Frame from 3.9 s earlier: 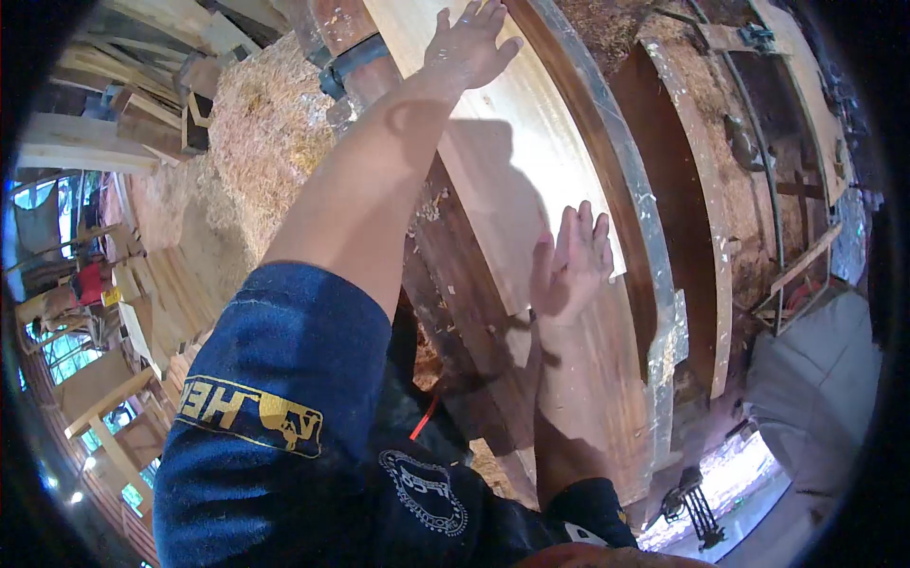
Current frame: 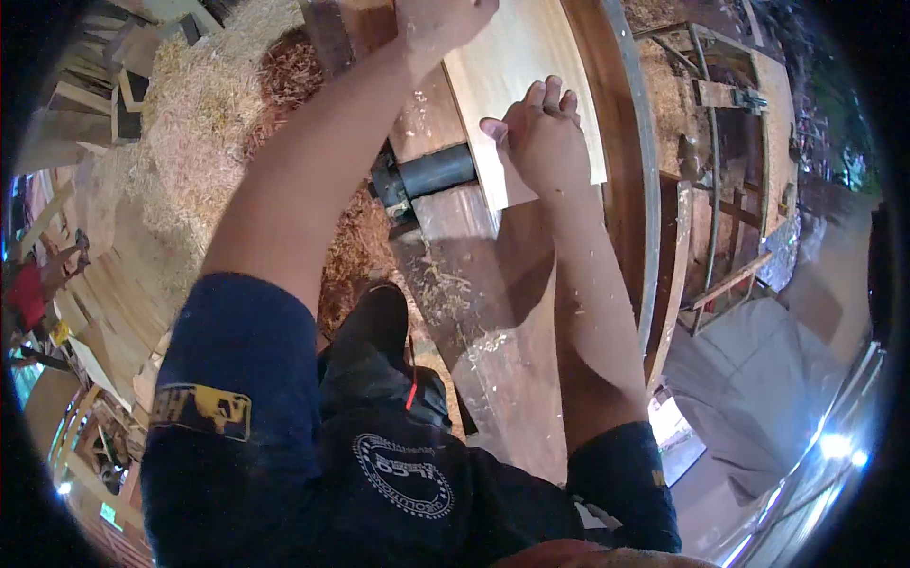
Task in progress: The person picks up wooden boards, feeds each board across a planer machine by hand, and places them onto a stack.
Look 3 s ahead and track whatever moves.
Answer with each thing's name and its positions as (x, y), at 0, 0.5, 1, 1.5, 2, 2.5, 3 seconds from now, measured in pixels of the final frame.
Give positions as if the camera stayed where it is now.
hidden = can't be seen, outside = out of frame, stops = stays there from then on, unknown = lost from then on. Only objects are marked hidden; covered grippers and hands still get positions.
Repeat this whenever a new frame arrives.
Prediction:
pale wooden board: (515, 64) (505, 36) (496, 11) outside outside (530, 410) outside

